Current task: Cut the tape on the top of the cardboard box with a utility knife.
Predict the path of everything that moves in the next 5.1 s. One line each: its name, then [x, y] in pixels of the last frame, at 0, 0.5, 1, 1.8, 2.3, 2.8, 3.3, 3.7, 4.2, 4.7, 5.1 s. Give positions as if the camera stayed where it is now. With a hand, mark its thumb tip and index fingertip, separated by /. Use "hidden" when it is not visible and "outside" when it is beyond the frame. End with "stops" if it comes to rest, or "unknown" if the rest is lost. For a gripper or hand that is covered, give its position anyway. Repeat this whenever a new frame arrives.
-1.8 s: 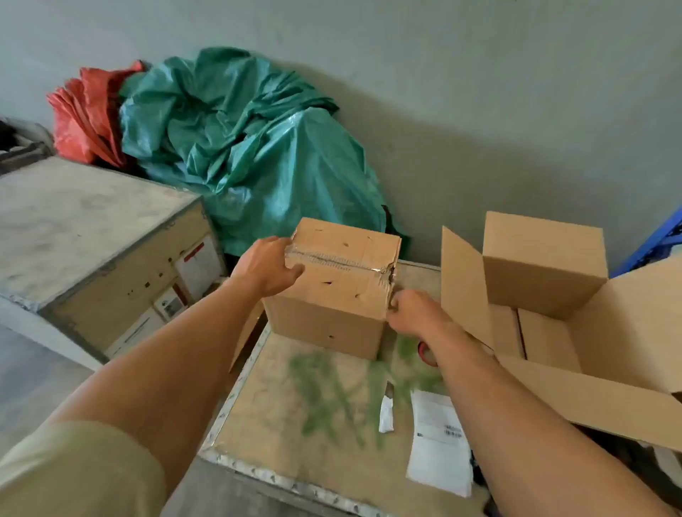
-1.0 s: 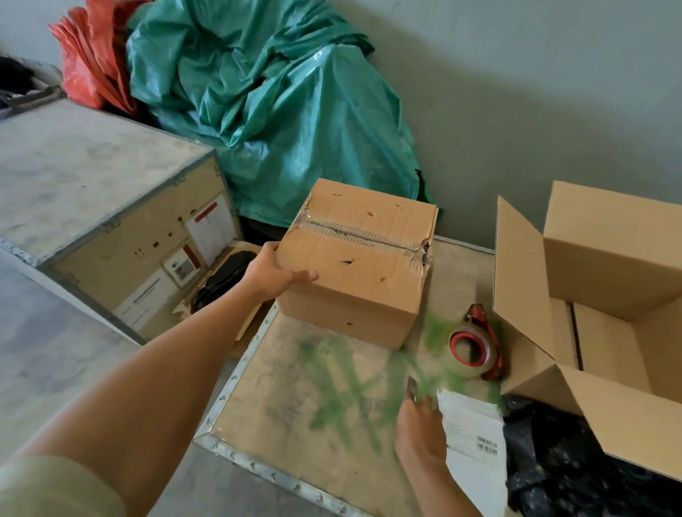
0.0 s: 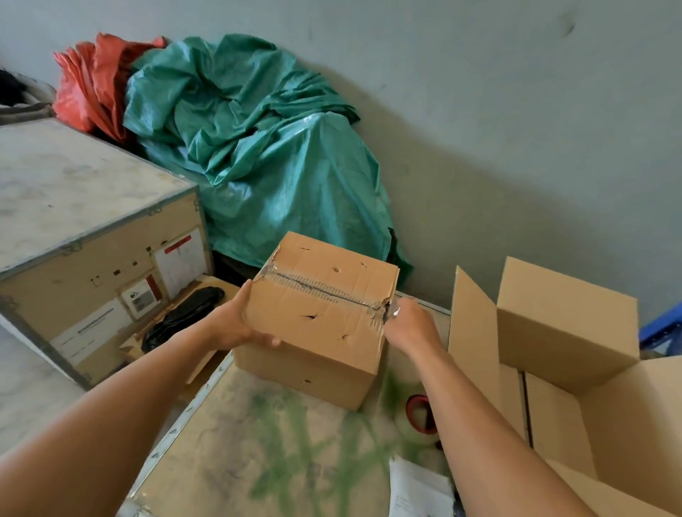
utility knife with white wrapped handle: [393, 309] [385, 306] [386, 306] [388, 306] [332, 271] [270, 258] [256, 266] [256, 269] [268, 270] [286, 267] [276, 270]
left hand: [283, 342]/[248, 281] [287, 337]/[249, 277] [285, 335]/[254, 277] [287, 335]/[253, 277] [279, 323]/[247, 279] [273, 327]/[250, 280] [274, 332]/[250, 280] [272, 328]/[249, 280] [273, 329]/[250, 279] [282, 323]/[263, 277] [288, 333]/[262, 279]
right hand: [389, 318]/[391, 305] [386, 313]/[382, 317] [377, 312]/[368, 310] [391, 318]/[384, 322] [346, 281]/[335, 271] [285, 263]/[280, 270] [280, 265]/[277, 266] [271, 272]/[271, 283] [281, 275]/[274, 270] [302, 269]/[278, 263] [302, 270]/[276, 273]

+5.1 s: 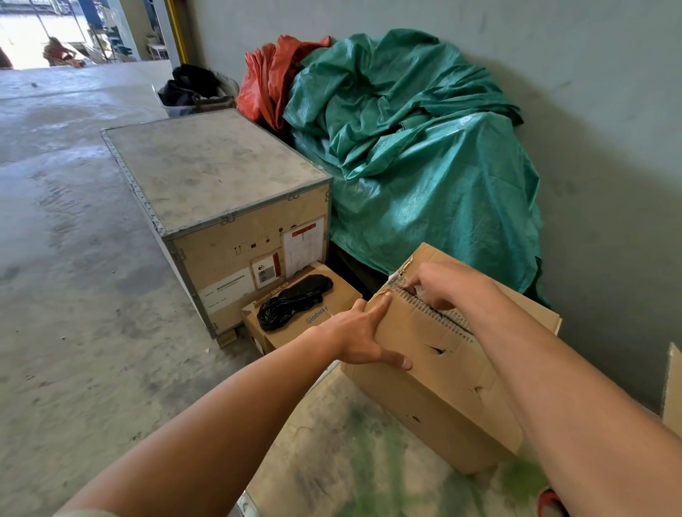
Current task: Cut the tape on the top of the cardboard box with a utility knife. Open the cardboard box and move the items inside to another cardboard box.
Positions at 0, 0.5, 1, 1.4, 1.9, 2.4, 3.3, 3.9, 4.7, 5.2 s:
utility knife with white wrapped handle: [412, 288] [433, 301] [458, 316] [463, 315] [468, 320] [473, 324] [557, 378] [507, 484] outside outside
left hand: [411, 363]/[389, 291] [410, 362]/[388, 292] [410, 361]/[388, 292] [412, 362]/[388, 292] [414, 360]/[389, 291] [430, 346]/[423, 300] [424, 351]/[414, 296] [415, 366]/[381, 294] [413, 366]/[380, 292] [418, 351]/[382, 295]
right hand: [434, 292]/[403, 286] [459, 301]/[421, 298] [493, 319]/[441, 307] [495, 316]/[446, 308] [497, 321]/[454, 308] [496, 324]/[456, 310] [602, 393]/[543, 363] [508, 502]/[503, 491] outside [526, 435]/[522, 432]

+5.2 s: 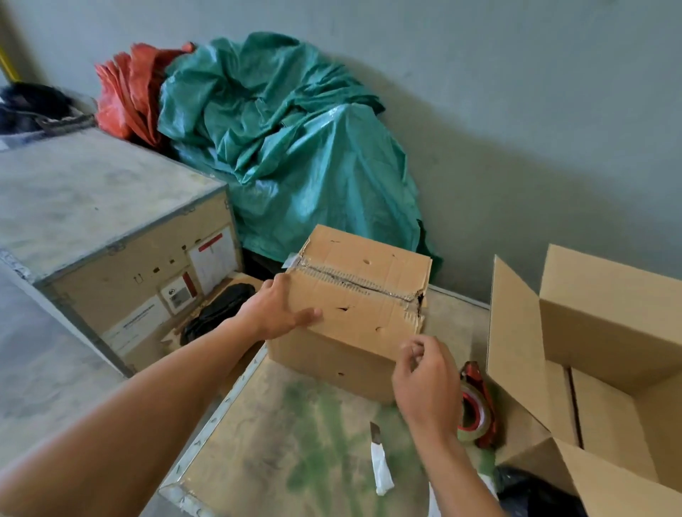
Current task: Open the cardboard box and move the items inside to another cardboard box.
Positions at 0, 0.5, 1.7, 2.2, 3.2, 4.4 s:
left hand: [325, 311]/[289, 276] [300, 256]/[293, 256] [303, 262]/[304, 252] [306, 265]/[302, 261] [308, 267]/[301, 256] [272, 284]/[274, 288]
right hand: [411, 345]/[409, 344] [407, 296]/[415, 282] [398, 299]/[403, 293] [394, 306]/[403, 300] [393, 303]/[401, 296] [405, 321]/[384, 345]

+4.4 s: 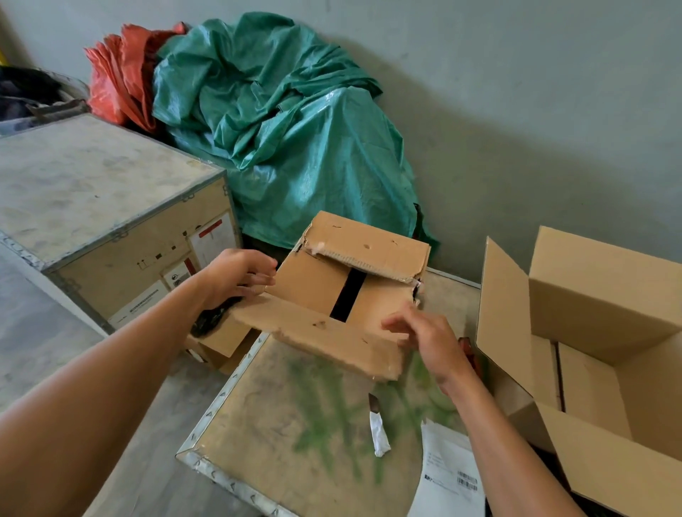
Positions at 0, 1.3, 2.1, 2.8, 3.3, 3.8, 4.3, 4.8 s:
small worn cardboard box: [341, 298] [341, 316] [346, 301] [343, 304] [343, 309] [348, 304] [344, 306] [342, 304]
left hand: [275, 268]/[276, 272] [305, 275]/[287, 238] [304, 273]/[292, 240] [303, 275]/[292, 237] [303, 276]/[290, 238] [334, 296]/[303, 245] [320, 284]/[299, 242] [314, 275]/[296, 244]
right hand: [400, 300]/[381, 323] [391, 273]/[399, 254] [412, 232]/[423, 217] [409, 253]/[429, 228] [405, 264]/[425, 239] [364, 295]/[409, 267] [394, 299]/[412, 296] [402, 283]/[401, 295]

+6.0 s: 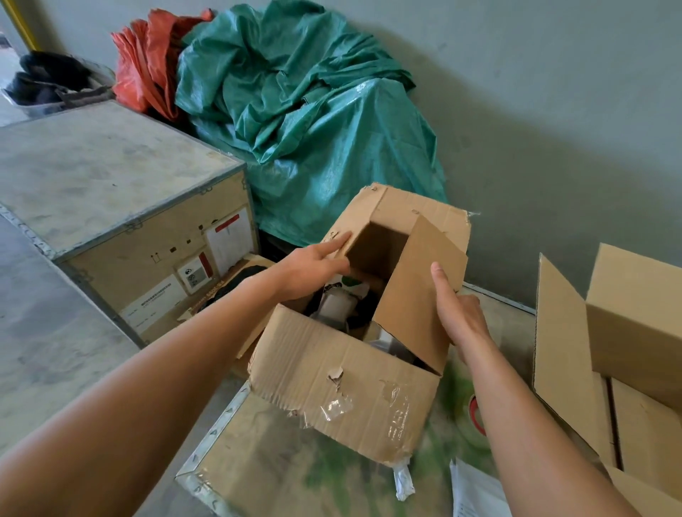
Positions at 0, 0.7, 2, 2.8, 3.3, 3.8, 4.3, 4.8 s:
small worn cardboard box: [362, 320] [359, 323] [354, 319] [354, 302] [346, 301] [365, 309] [370, 321] [374, 323]
left hand: [349, 263]/[352, 229] [306, 300]/[297, 266] [379, 356]/[384, 310] [330, 333]/[320, 327] [318, 333]/[315, 326] [339, 341]/[335, 326] [349, 339]/[340, 321] [295, 305]/[301, 269]
right hand: [437, 264]/[450, 295] [423, 280]/[446, 301] [387, 274]/[431, 261] [464, 321]/[514, 283] [391, 323]/[423, 316] [428, 342]/[451, 299] [437, 338]/[463, 307] [445, 340]/[468, 309]

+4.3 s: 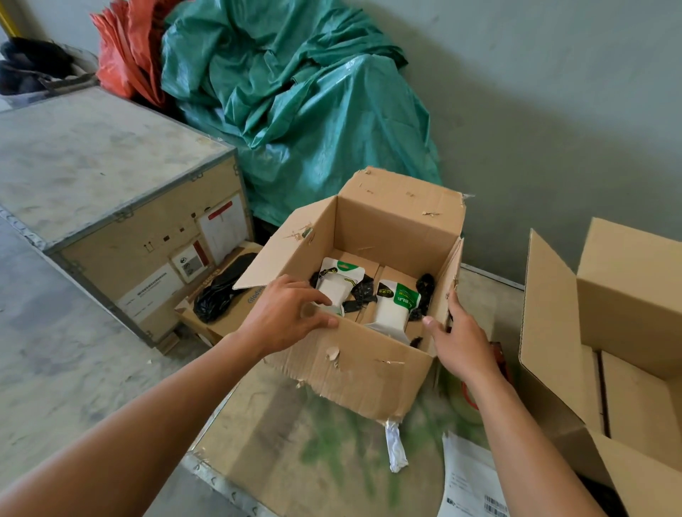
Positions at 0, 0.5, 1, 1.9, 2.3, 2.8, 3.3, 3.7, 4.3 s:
white and green packet: [336, 285] [336, 285] [349, 284] [361, 264] [382, 228] outside outside [666, 388] [615, 388]
white and green packet: [393, 310] [393, 310] [392, 314] [394, 294] [437, 268] outside outside [681, 417] [657, 422]
left hand: [339, 318]/[331, 301] [286, 287]/[291, 252] [362, 281]/[352, 252] [358, 286]/[342, 253] [376, 243]/[349, 210] [572, 267]/[520, 218] outside/[662, 317] [623, 387]/[588, 374] [594, 401]/[570, 378]
right hand: [427, 315]/[453, 285] [435, 317]/[459, 286] [396, 283]/[405, 275] [381, 299]/[416, 279] [417, 270]/[452, 247] [656, 346]/outside outside [654, 411]/[665, 408] [622, 423]/[651, 417]

